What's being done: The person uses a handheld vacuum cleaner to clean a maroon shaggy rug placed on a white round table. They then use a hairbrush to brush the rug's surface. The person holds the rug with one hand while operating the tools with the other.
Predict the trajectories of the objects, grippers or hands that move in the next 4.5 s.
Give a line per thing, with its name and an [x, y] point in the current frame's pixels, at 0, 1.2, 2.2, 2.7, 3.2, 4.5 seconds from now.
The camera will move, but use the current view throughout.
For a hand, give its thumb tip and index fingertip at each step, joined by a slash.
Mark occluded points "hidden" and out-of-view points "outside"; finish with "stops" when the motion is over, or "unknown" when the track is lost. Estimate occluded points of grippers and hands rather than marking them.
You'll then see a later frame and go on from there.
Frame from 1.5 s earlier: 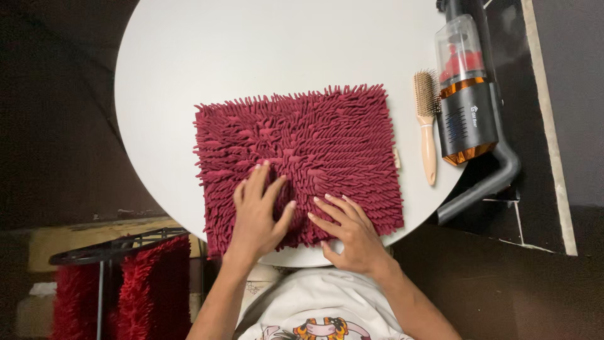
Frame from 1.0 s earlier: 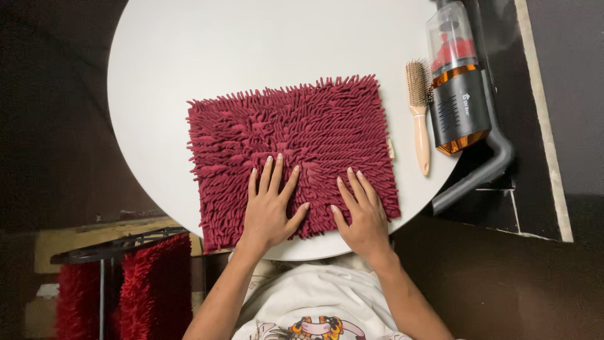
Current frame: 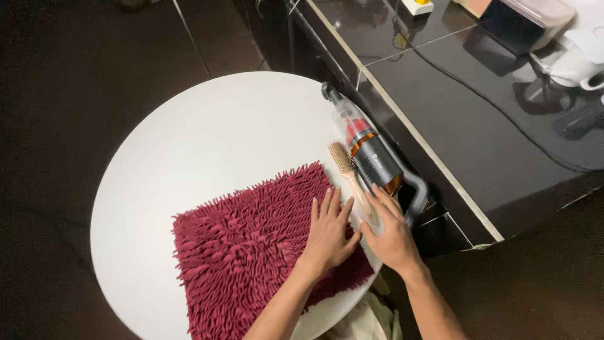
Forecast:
black and orange handheld vacuum cleaner: [366, 146] [361, 135] [296, 205] [298, 214] [290, 215] [340, 234]
left hand: [359, 230]/[349, 196] [360, 183]/[353, 153] [300, 230]/[273, 201] [288, 233]/[273, 206] [285, 236]/[271, 207] [282, 215]/[265, 194]
right hand: [362, 220]/[368, 192] [362, 163]/[375, 122] [308, 241]/[301, 201] [321, 268]/[311, 223] [316, 274]/[307, 257] [390, 306]/[375, 293]

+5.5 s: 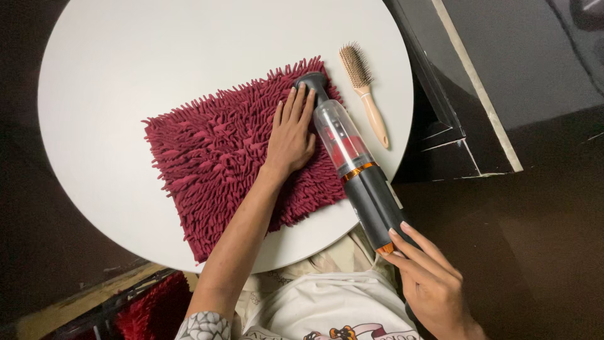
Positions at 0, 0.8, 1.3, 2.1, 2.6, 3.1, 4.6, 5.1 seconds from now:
black and orange handheld vacuum cleaner: [361, 177] [354, 172] [356, 171] [356, 152] [385, 190] [429, 264] [351, 139] [375, 159]
right hand: [400, 259]/[386, 251] [342, 187]/[354, 131] [325, 148]/[333, 84] [328, 128]/[334, 68] [349, 165]/[350, 105] [383, 233]/[375, 167] [323, 129]/[333, 57] [345, 150]/[343, 81]

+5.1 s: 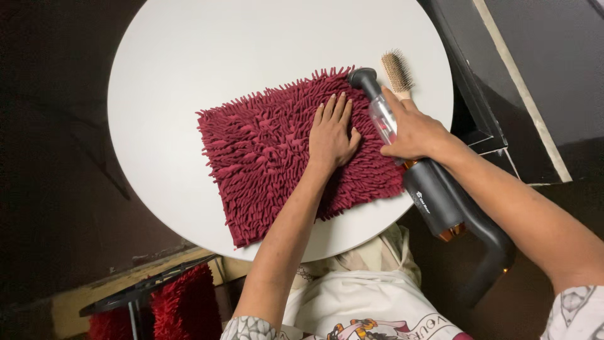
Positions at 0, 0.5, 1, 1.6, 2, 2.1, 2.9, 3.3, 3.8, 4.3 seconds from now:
black and orange handheld vacuum cleaner: [417, 166] [443, 219] [482, 293] [471, 240] [414, 168] [409, 158] [399, 166] [409, 178] [431, 228] [455, 288]
left hand: [355, 130]/[347, 99] [356, 130]/[348, 95] [363, 129]/[359, 101] [363, 128]/[352, 93] [355, 129]/[347, 96] [349, 122]/[347, 98] [349, 120]/[343, 98] [341, 115]/[338, 89] stops
right hand: [386, 155]/[389, 87] [409, 202]/[406, 132] [439, 262]/[429, 191] [437, 213]/[450, 136] [382, 155]/[388, 83] [375, 147]/[383, 76] [364, 155]/[382, 89] [383, 169]/[388, 101] [403, 212]/[405, 143] [425, 270]/[411, 200]

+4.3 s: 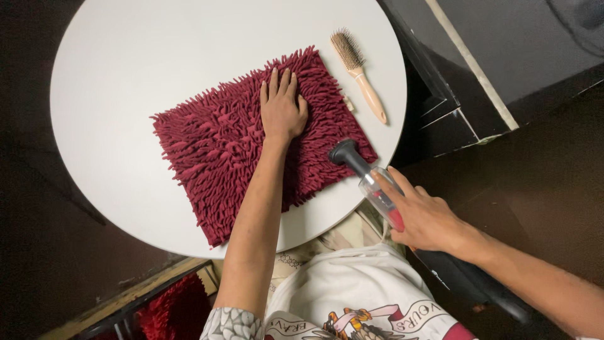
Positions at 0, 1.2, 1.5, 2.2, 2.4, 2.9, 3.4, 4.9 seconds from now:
black and orange handheld vacuum cleaner: [429, 246] [367, 132] [383, 145] [435, 223] [457, 252] [390, 126] [366, 122] [430, 214]
left hand: [301, 97]/[292, 73] [300, 95]/[284, 66] [294, 95]/[278, 57] [310, 94]/[290, 66] [312, 100]/[289, 69] [312, 96]/[305, 70] [309, 95]/[302, 70] [302, 94]/[297, 72]
right hand: [401, 234]/[377, 169] [338, 131]/[330, 60] [353, 145]/[335, 74] [402, 223]/[372, 151] [431, 249]/[392, 182] [360, 125]/[357, 46] [344, 120]/[337, 52] [399, 207]/[374, 136]

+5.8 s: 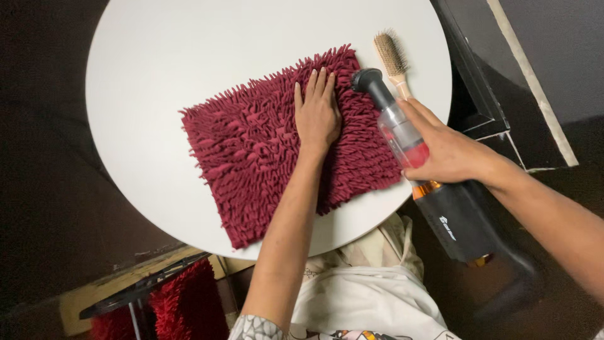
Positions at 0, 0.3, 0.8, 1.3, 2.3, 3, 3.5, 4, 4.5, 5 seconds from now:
black and orange handheld vacuum cleaner: [437, 189] [414, 150] [391, 144] [394, 144] [407, 156] [447, 216] [470, 263] [475, 215] [386, 125] [376, 125]
left hand: [331, 94]/[330, 71] [329, 92]/[327, 66] [325, 93]/[322, 63] [335, 114]/[319, 84] [328, 114]/[321, 85] [328, 109]/[321, 83] [328, 111]/[320, 83] [326, 113]/[321, 85] [327, 112]/[322, 85] [326, 115]/[317, 86]
right hand: [404, 176]/[402, 95] [383, 139]/[379, 65] [352, 122]/[358, 61] [365, 131]/[361, 60] [374, 144]/[362, 78] [409, 204]/[388, 138] [429, 244]/[402, 179] [435, 198]/[419, 125] [353, 121]/[330, 57] [337, 110]/[320, 54]

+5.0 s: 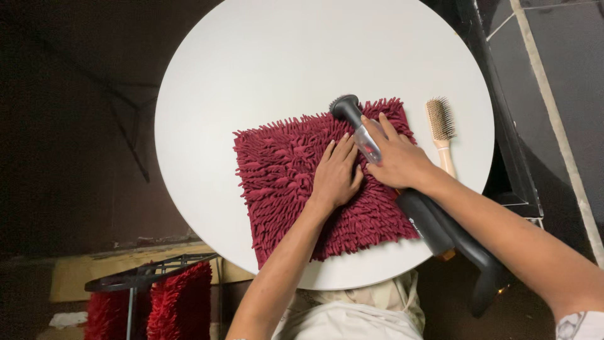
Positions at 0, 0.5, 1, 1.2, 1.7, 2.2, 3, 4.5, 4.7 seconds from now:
black and orange handheld vacuum cleaner: [408, 192] [407, 196] [427, 216] [432, 232] [458, 299] outside [389, 188] [405, 223] [415, 250]
left hand: [359, 168]/[357, 140] [352, 174]/[338, 134] [348, 166]/[334, 130] [339, 156]/[339, 129] [341, 153]/[340, 127] [342, 155]/[340, 128] [345, 151]/[341, 128] [320, 154]/[318, 131] [319, 153]/[317, 131]
right hand: [371, 167]/[366, 112] [374, 178]/[364, 116] [390, 203]/[376, 137] [398, 219]/[381, 152] [419, 275]/[387, 210] [440, 337]/[403, 262] [358, 171]/[360, 104] [367, 206]/[362, 145] [379, 232]/[367, 169]

